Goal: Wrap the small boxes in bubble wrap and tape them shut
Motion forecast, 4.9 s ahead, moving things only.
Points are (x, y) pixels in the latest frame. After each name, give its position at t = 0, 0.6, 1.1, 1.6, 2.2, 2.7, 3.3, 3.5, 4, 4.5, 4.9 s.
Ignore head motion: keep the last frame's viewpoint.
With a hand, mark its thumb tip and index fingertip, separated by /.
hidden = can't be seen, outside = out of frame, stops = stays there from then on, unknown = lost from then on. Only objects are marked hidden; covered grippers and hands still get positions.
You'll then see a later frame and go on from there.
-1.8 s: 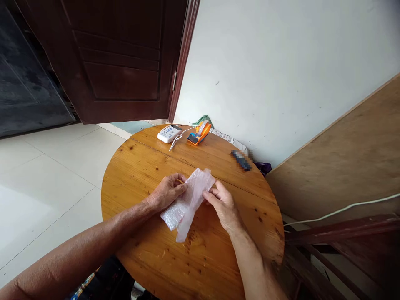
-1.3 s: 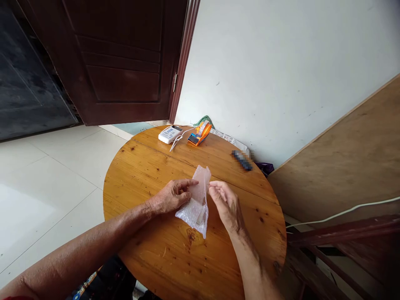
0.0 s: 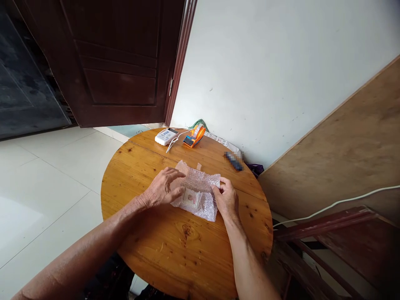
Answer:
pink bubble wrap sheet: (199, 191) (186, 200) (186, 203) (186, 205) (187, 203) (192, 205) (189, 203) (190, 203) (187, 200) stops
small cream box with red logo: (191, 199) (191, 199) (191, 199) (191, 199) (241, 203) (243, 205) (243, 205) (243, 205) (241, 202) (207, 195) (189, 193)
left hand: (183, 187)/(184, 178) (169, 262)/(173, 263) (184, 241)/(189, 250) (194, 243)/(194, 235) (196, 251)/(193, 236) (191, 213)/(193, 205) (187, 202)/(186, 180) (187, 200)/(185, 178) (190, 250)/(197, 222) (159, 203)/(167, 194) (162, 206)/(167, 198)
right hand: (212, 184)/(216, 178) (213, 185)/(215, 178) (214, 183)/(215, 177) (212, 189)/(212, 179) (241, 204)/(244, 192) (208, 200)/(203, 189) (199, 189)/(200, 181) (201, 188)/(200, 181) (234, 198)/(239, 186) (210, 204)/(214, 190) (194, 203)/(195, 184)

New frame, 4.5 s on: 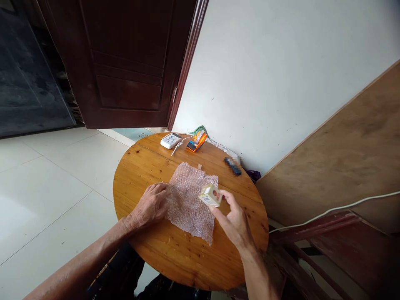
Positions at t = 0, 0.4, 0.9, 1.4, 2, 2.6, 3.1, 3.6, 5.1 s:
pink bubble wrap sheet: (191, 202) (191, 202) (192, 199) (197, 188) (198, 189) (197, 183) (191, 181) (188, 182) (201, 187)
small cream box with red logo: (211, 196) (193, 194) (195, 194) (195, 194) (195, 194) hidden hidden hidden hidden
left hand: (166, 202)/(173, 194) (169, 204)/(174, 198) (168, 206)/(174, 195) (186, 205)/(188, 195) (193, 190)/(193, 190) (194, 190)/(195, 189) (180, 185)/(182, 179) (175, 189)/(173, 186) (197, 198)/(197, 197)
right hand: (214, 204)/(217, 192) (198, 203)/(199, 186) (196, 228)/(192, 213) (207, 203)/(203, 206) (204, 192)/(205, 198) (199, 196)/(194, 198) (192, 197)/(188, 193) (191, 196)/(187, 191) (206, 190)/(208, 185)

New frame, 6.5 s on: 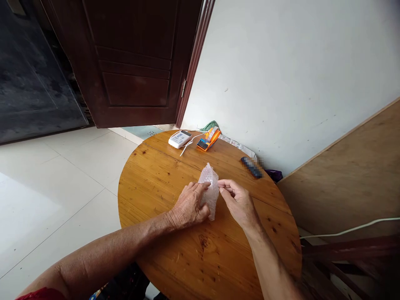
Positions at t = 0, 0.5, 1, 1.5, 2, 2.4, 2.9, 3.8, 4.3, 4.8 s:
pink bubble wrap sheet: (209, 190) (211, 193) (210, 194) (210, 193) (210, 191) (210, 189) (209, 198) (209, 212) (209, 200) (207, 199)
left hand: (204, 207)/(211, 186) (205, 208)/(211, 184) (207, 208)/(211, 179) (204, 208)/(217, 191) (206, 210)/(220, 197) (206, 208)/(215, 200) (204, 204)/(202, 182) (205, 213)/(209, 202) (207, 207)/(202, 179) (204, 200)/(202, 178)
right hand: (222, 188)/(218, 184) (224, 191)/(210, 183) (222, 185)/(214, 184) (223, 183)/(224, 179) (212, 177)/(212, 178) (215, 173)/(216, 176) (218, 197)/(220, 200) (218, 212)/(213, 211) (211, 191)/(211, 192) (212, 194)/(210, 195)

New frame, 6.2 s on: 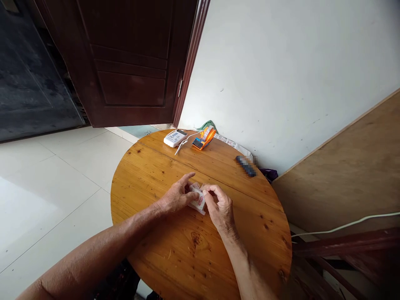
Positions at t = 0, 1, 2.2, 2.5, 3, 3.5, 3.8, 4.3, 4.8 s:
left hand: (198, 195)/(195, 173) (198, 197)/(196, 176) (199, 195)/(199, 184) (192, 198)/(202, 189) (197, 198)/(202, 189) (195, 198)/(202, 188) (192, 198)/(200, 180) (184, 184)/(187, 179) (193, 190)/(193, 188)
right hand: (205, 191)/(203, 192) (206, 199)/(199, 197) (207, 195)/(202, 191) (207, 195)/(200, 193) (206, 198)/(198, 192) (204, 201)/(195, 197) (216, 193)/(210, 192) (216, 192)/(211, 191) (207, 197)/(200, 196)

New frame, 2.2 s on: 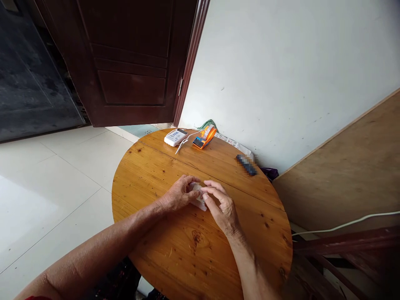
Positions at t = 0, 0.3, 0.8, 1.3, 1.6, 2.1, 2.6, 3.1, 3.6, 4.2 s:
left hand: (200, 193)/(200, 182) (193, 197)/(203, 187) (197, 197)/(203, 188) (196, 196)/(202, 187) (193, 197)/(201, 179) (185, 183)/(188, 177) (194, 188)/(194, 186) (187, 180)/(187, 178) (186, 182)/(187, 178) (191, 187)/(193, 187)
right hand: (208, 193)/(202, 190) (208, 194)/(201, 192) (207, 196)/(199, 191) (205, 199)/(196, 196) (217, 191)/(211, 190) (217, 190)/(212, 190) (208, 195)/(201, 195) (223, 190)/(218, 188) (205, 196)/(202, 190) (215, 186)/(211, 187)

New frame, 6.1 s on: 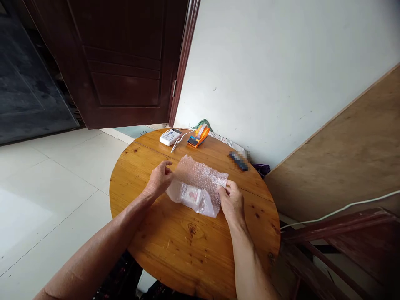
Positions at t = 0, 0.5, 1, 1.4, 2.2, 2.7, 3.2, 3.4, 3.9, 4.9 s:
pink bubble wrap sheet: (197, 186) (200, 189) (193, 206) (191, 204) (191, 204) (192, 198) (190, 197) (189, 197) (186, 196) (192, 196)
small cream box with red logo: (191, 195) (191, 195) (191, 195) (213, 189) (247, 205) (247, 205) (247, 205) (247, 205) (245, 204) (200, 189)
left hand: (170, 177)/(174, 165) (197, 194)/(192, 193) (187, 208)/(191, 195) (196, 232)/(189, 189) (195, 213)/(192, 182) (187, 212)/(185, 179) (199, 246)/(206, 220) (197, 249)/(205, 219) (197, 252)/(205, 220) (188, 215)/(185, 186)
right hand: (218, 185)/(219, 181) (217, 186)/(219, 179) (213, 188)/(214, 177) (213, 195)/(215, 184) (196, 192)/(193, 179) (210, 190)/(210, 182) (213, 191)/(210, 183) (215, 187)/(212, 180) (242, 201)/(246, 189) (196, 195)/(198, 183)

